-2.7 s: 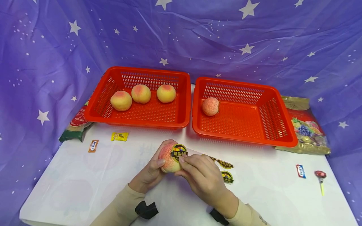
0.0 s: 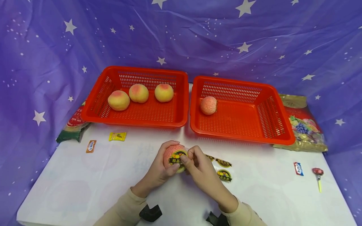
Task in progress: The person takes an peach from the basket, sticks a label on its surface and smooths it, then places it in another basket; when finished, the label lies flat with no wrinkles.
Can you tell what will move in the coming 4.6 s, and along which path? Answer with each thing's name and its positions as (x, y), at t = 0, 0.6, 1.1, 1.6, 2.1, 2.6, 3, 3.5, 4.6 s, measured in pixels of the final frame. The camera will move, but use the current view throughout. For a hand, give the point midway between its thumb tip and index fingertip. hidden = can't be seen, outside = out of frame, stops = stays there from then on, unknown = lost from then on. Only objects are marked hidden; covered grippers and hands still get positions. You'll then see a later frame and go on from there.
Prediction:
pink speckled peach: (175, 158) (176, 159) (176, 158) (176, 158) (175, 156) (178, 157) (181, 160) (180, 159) (224, 141)
black and gold fruit label: (178, 159) (178, 160) (176, 157) (177, 158) (173, 158) (177, 157) (181, 159) (180, 160) (225, 144)
left hand: (180, 155) (181, 157) (179, 154) (179, 152) (178, 149) (176, 147) (184, 155) (181, 154) (198, 136)
right hand: (186, 161) (187, 161) (186, 163) (186, 165) (183, 164) (186, 163) (189, 162) (191, 159) (228, 143)

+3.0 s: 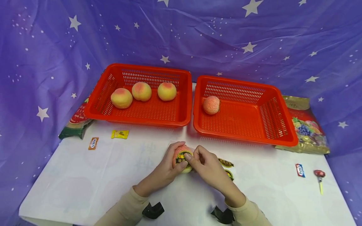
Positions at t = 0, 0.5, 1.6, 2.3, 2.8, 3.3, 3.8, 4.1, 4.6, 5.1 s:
pink speckled peach: (184, 159) (184, 158) (232, 142) (251, 100) (234, 97) (231, 105) (230, 105) (230, 105) (234, 104) (234, 104)
black and gold fruit label: (184, 159) (183, 160) (229, 144) (252, 98) (232, 97) (231, 109) stops
left hand: (187, 154) (184, 153) (202, 136) (203, 134) (204, 135) (203, 136) (202, 137) (202, 137) (177, 136) (171, 130)
right hand: (192, 161) (194, 158) (231, 144) (253, 99) (236, 97) (234, 105) (231, 106) (233, 105) (237, 98) (205, 96)

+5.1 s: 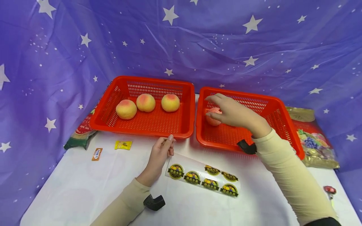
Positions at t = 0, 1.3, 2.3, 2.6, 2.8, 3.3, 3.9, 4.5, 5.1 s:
yellow peach with red blush: (170, 103) (170, 103) (168, 103) (169, 103) (175, 113) (196, 145) (203, 160) (197, 170) (201, 191)
left hand: (174, 140) (172, 141) (171, 141) (172, 141) (171, 141) (171, 148) (197, 164) (199, 173) (192, 186)
right hand: (208, 108) (169, 99) (166, 102) (168, 103) (175, 114) (199, 146) (203, 163) (199, 174) (203, 195)

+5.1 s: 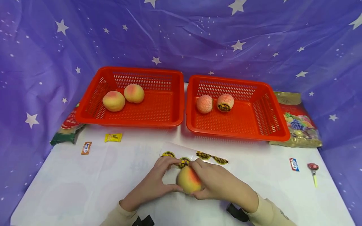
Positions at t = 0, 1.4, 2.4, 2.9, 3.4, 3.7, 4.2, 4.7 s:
black and gold fruit label: (204, 155) (201, 154) (201, 154) (201, 155) (201, 154) (201, 149) (205, 146) (213, 145)
sticker sheet strip: (193, 159) (188, 158) (188, 157) (187, 157) (185, 154) (186, 153) stops
left hand: (181, 176) (161, 147) (160, 146) (159, 144) stops
right hand: (192, 184) (202, 159) (200, 159) (198, 160) (202, 157) (205, 153) (213, 149) (221, 148)

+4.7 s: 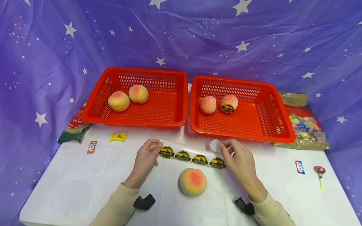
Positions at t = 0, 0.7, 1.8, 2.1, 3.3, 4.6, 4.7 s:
yellow peach with red blush: (193, 182) (193, 182) (192, 174) (190, 171) (188, 168) (184, 166) (184, 166)
black and gold fruit label: (216, 146) (218, 148) (220, 144) (220, 152) (195, 158) (190, 157) (189, 157)
left hand: (162, 144) (190, 174) (190, 168) (186, 164) (185, 161) (181, 158) (181, 158)
right hand: (224, 148) (227, 151) (229, 147) (218, 153) (199, 169) (188, 179) (188, 179)

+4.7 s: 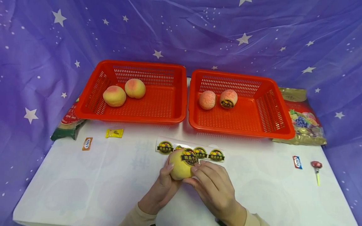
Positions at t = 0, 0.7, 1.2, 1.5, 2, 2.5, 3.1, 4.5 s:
yellow peach with red blush: (183, 164) (184, 167) (184, 167) (185, 167) (186, 167) (187, 168) (187, 169) (190, 172)
black and gold fruit label: (190, 157) (189, 159) (188, 159) (189, 158) (190, 157) (190, 160) (193, 164) (197, 168)
left hand: (180, 156) (182, 159) (183, 159) stops
right hand: (188, 179) (186, 181) (187, 184) (190, 182) (191, 180) (189, 176) (190, 168) (281, 118)

